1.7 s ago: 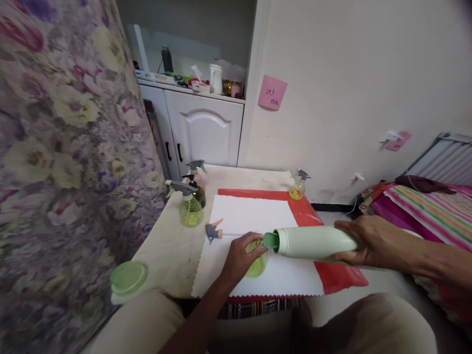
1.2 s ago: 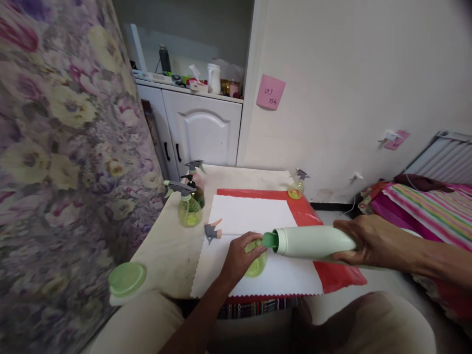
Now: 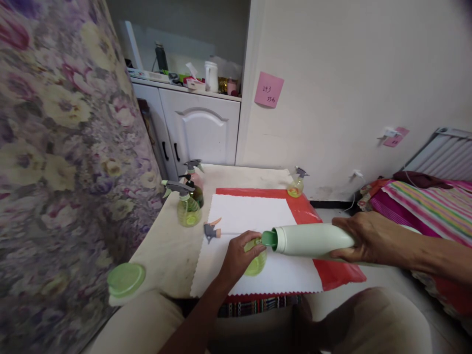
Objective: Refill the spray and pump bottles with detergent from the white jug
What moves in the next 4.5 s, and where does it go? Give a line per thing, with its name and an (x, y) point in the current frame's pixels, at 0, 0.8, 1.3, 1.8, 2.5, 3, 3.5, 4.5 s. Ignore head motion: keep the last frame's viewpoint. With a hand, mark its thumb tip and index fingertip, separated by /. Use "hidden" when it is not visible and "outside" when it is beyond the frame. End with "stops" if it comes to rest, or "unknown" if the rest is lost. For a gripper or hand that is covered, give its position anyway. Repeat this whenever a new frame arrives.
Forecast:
white detergent jug: (333, 242) (333, 242) (333, 242) (333, 243) (325, 252) (306, 223) (255, 191) (254, 191)
left hand: (265, 247)/(265, 240) (264, 246)/(265, 240) (264, 246)/(265, 240) (264, 247)/(265, 240) (262, 245)/(263, 240) (261, 248)/(263, 241) (261, 255)/(263, 241) (257, 255)/(259, 237)
right hand: (332, 252)/(346, 243) (332, 252)/(347, 243) (333, 252)/(347, 243) (332, 252)/(346, 243) (327, 255)/(334, 249) (310, 207)/(317, 214) (278, 180)/(272, 196) (265, 264)/(258, 243)

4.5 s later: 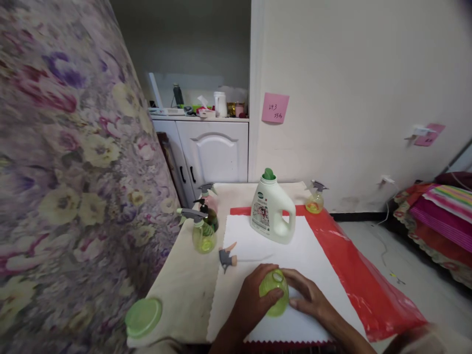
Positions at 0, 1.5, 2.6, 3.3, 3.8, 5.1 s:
yellow-green spray bottle: (274, 293) (272, 296) (311, 294) (319, 307) (320, 308) (336, 323)
grey spray head with peach trigger: (227, 259) (215, 254) (261, 281) (310, 278) (314, 278) (326, 267)
left hand: (281, 292)/(281, 268) (228, 257)/(227, 254) (291, 296)/(271, 279) (330, 294)/(314, 267) (340, 297)/(320, 276) (349, 293)/(340, 280)
right hand: (291, 304)/(280, 274) (293, 306)/(281, 273) (316, 323)/(304, 272) (324, 338)/(312, 281) (326, 335)/(316, 285) (324, 283)/(317, 325)

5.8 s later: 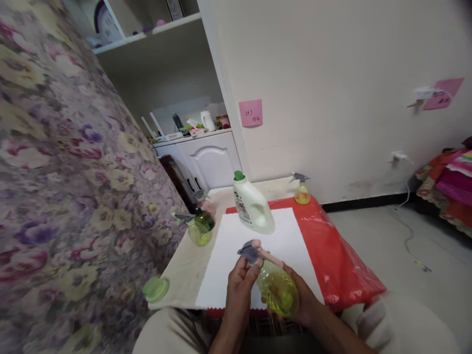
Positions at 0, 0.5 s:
left hand: (259, 262)/(258, 245) (260, 262)/(261, 256)

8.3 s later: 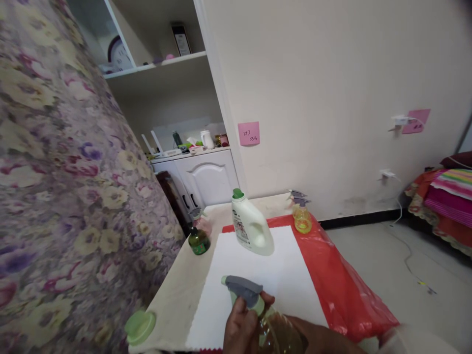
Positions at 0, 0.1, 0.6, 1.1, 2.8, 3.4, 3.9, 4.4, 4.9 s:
yellow-green spray bottle: (279, 332) (277, 331) (277, 333) (273, 329) hidden (265, 333) (267, 326) (271, 309) (247, 293)
grey spray head with green trigger: (244, 290) (242, 287) (242, 280) (237, 280) (237, 296) (191, 290) (143, 298) (213, 272) (214, 276)
left hand: (255, 310)/(262, 295) (255, 303)/(258, 290) (245, 297)/(254, 284) (248, 293)/(247, 283) (249, 313)/(252, 298) (214, 291)/(207, 276) (174, 285)/(169, 277) (205, 278)/(212, 268) (207, 276)/(214, 271)
right hand: outside/(256, 324) outside/(257, 316) outside/(261, 321) outside/(259, 311) unknown

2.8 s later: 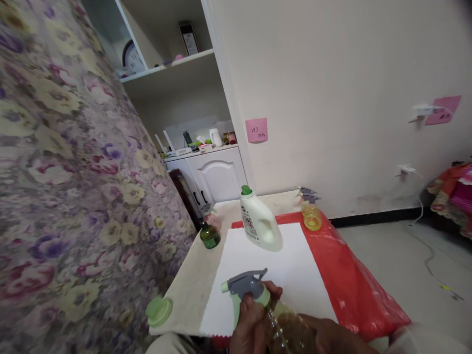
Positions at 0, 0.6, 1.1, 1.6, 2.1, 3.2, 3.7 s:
yellow-green spray bottle: hidden (274, 323) (275, 317) (279, 302) (256, 285) (251, 280) (251, 280)
grey spray head with green trigger: (246, 287) (203, 279) (161, 284) (222, 264) (224, 268) (225, 264) (225, 264)
left hand: (258, 303)/(261, 290) (224, 280)/(217, 267) (187, 273)/(183, 267) (215, 269)/(221, 260) (217, 268)/(224, 263) (221, 267)/(226, 257) (224, 268)/(229, 261)

